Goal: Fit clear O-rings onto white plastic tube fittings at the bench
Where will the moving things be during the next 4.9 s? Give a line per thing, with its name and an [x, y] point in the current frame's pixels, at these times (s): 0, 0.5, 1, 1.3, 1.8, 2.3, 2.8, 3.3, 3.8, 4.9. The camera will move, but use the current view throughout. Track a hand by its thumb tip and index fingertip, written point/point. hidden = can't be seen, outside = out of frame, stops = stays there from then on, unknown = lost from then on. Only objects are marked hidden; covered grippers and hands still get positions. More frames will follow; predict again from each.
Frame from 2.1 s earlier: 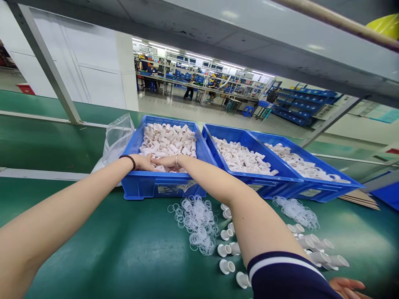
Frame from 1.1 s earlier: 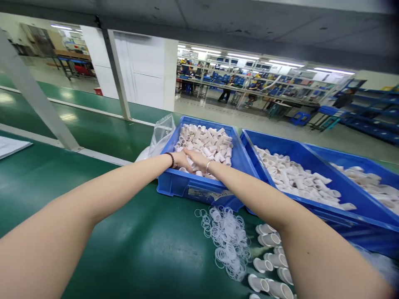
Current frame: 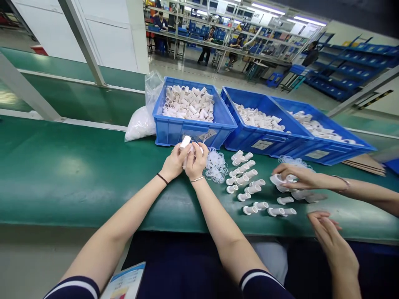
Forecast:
handful of white tube fittings: [188, 149] [178, 153] [177, 161] stops
white plastic tube fitting: hidden hidden hidden [152, 151] [158, 149] [190, 187] [191, 177] [190, 174] [192, 178] [206, 165]
left hand: [185, 159]/[188, 146] [182, 168]/[183, 149] [172, 153]/[169, 141] [159, 150]/[150, 141] [158, 144]/[157, 143] [191, 193]/[194, 186] [195, 180]/[196, 176] [194, 175]/[193, 171] [196, 182]/[193, 179] [190, 167]/[191, 167]
right hand: [191, 152]/[191, 144] [180, 155]/[185, 143] [172, 175]/[180, 157] [169, 178]/[176, 158] [174, 178]/[181, 159] [194, 164]/[197, 154] [206, 157]/[205, 156] [203, 166]/[201, 167] [196, 171]/[194, 171] [207, 161]/[202, 158]

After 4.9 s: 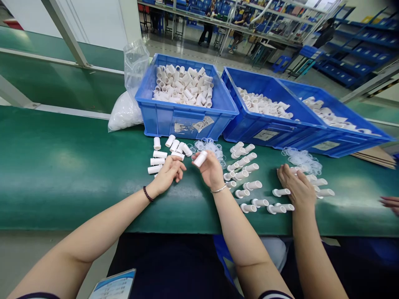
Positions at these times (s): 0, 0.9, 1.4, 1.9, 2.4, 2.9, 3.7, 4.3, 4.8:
white plastic tube fitting: [200, 159] [198, 163] [196, 166] [198, 164] [195, 164] [196, 164] [205, 160] [208, 159] [204, 165]
white plastic tube fitting: [178, 156] [186, 170] [181, 167] [183, 167] [181, 168] [187, 167] [206, 157] [215, 153] hidden
white plastic tube fitting: hidden hidden hidden hidden hidden hidden hidden [195, 179] [182, 164]
left hand: [181, 162]/[182, 161] [185, 173]/[189, 164] [186, 169]/[182, 166] [186, 168]/[184, 164] [182, 161]/[183, 163] [185, 163]/[184, 163] [182, 171]/[189, 160] [190, 184]/[197, 176] [187, 167]/[184, 159]
right hand: [200, 155]/[196, 150] [279, 158]/[270, 159] [189, 164]/[186, 165] [190, 161]/[189, 163] [187, 162]/[187, 161] [191, 162]/[189, 159] [270, 166]/[262, 164] [286, 173]/[286, 168] [289, 173]/[275, 174]

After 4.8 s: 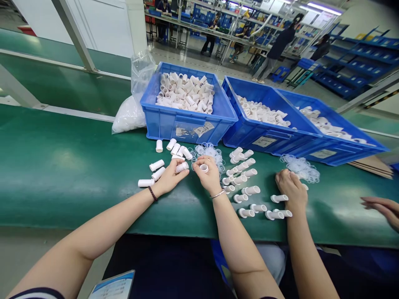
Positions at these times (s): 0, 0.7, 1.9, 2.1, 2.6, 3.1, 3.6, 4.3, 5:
white plastic tube fitting: [204, 169] [200, 168] [195, 170] [194, 171] [188, 168] [185, 169] [183, 171] [194, 172] [294, 183]
white plastic tube fitting: [182, 167] [185, 167] [185, 167] [187, 169] [181, 171] [177, 168] [181, 167] [185, 170] [288, 191]
left hand: [187, 169]/[184, 163] [185, 168]/[185, 166] [185, 167]/[187, 167] [187, 174]/[189, 163] [192, 175]/[186, 162] [188, 173]/[181, 159] [180, 166]/[187, 162] [187, 174]/[188, 166] [199, 196]/[198, 174]
right hand: [286, 179]/[272, 179] [190, 166]/[189, 166] [182, 169]/[181, 164] [233, 176]/[226, 171] [310, 185]/[290, 179] [202, 187]/[200, 168] [181, 178]/[183, 164] [190, 176]/[193, 166] [288, 182]/[292, 177]

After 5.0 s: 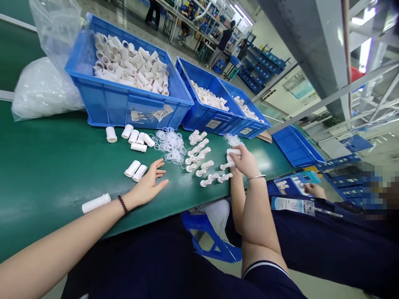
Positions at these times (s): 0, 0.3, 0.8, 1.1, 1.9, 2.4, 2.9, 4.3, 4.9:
white plastic tube fitting: [234, 153] [232, 157] [240, 164] hidden hidden hidden hidden hidden hidden
white plastic tube fitting: [231, 159] [230, 165] [238, 173] hidden hidden hidden hidden hidden hidden
white plastic tube fitting: [96, 203] [96, 203] [96, 203] [96, 203] [96, 203] [105, 206] [144, 155] [127, 151] [131, 154]
white plastic tube fitting: [140, 173] [140, 173] [140, 173] [140, 173] [140, 173] [141, 179] hidden [135, 151] [137, 154]
white plastic tube fitting: [132, 169] [132, 169] [132, 169] [132, 169] [132, 169] [136, 171] hidden [143, 153] [143, 156]
left hand: [167, 180]/[163, 159] [166, 180]/[164, 161] [166, 180]/[165, 162] [167, 180]/[166, 165] [167, 182]/[170, 170] [111, 207]/[115, 196] [150, 163]/[146, 145] [146, 154]/[142, 151] [146, 159]/[139, 155]
right hand: [231, 153]/[232, 149] [231, 159]/[232, 156] [237, 165]/[238, 162] unknown

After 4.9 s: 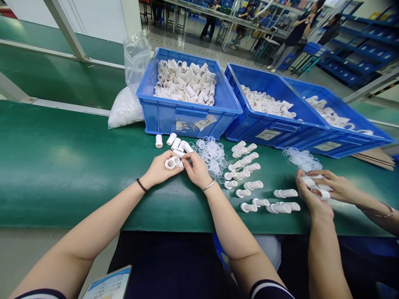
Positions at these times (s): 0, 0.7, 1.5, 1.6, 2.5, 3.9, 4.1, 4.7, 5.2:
white plastic tube fitting: [170, 164] [171, 170] [162, 158] [162, 157] [169, 161] [169, 159] [169, 159] [170, 160] [176, 163]
white plastic tube fitting: [176, 161] [178, 167] [169, 155] [169, 155] [177, 160] [178, 164] [179, 164] [188, 158] hidden
white plastic tube fitting: [181, 164] [183, 170] [177, 163] [177, 163] hidden [192, 164] [192, 164] [195, 165] hidden
left hand: [183, 168]/[178, 162] [185, 174]/[181, 167] [179, 158]/[177, 156] [179, 157]/[177, 156] [184, 164]/[181, 160] [181, 157]/[180, 157] [180, 157]/[184, 160] [183, 161]/[178, 157] [180, 160]/[179, 161]
right hand: [184, 161]/[182, 160] [183, 162]/[185, 159] [184, 158]/[181, 156] [184, 158]/[181, 157] [201, 157]/[200, 158] [185, 157]/[183, 156] [185, 156]/[183, 156] [196, 151]/[191, 152] [202, 154]/[200, 153]

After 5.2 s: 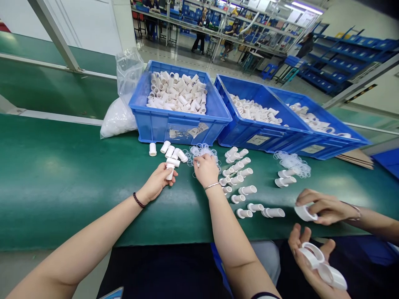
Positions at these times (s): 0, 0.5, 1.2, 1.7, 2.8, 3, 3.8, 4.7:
white plastic tube fitting: [170, 172] [170, 170] [176, 176] [168, 169] [174, 178] [173, 178] [165, 163] [176, 170]
left hand: [174, 168]/[173, 169] [177, 172]/[173, 163] [179, 180]/[179, 174] [170, 165]/[171, 166] [179, 197]/[178, 158] [180, 191]/[178, 161] [165, 162]/[166, 159] [179, 174]/[176, 158]
right hand: [196, 161]/[194, 160] [196, 159]/[194, 160] [179, 169]/[179, 168] [174, 169]/[173, 164] [172, 171]/[176, 169] [185, 165]/[180, 157] [163, 177]/[161, 168] [177, 169]/[180, 159]

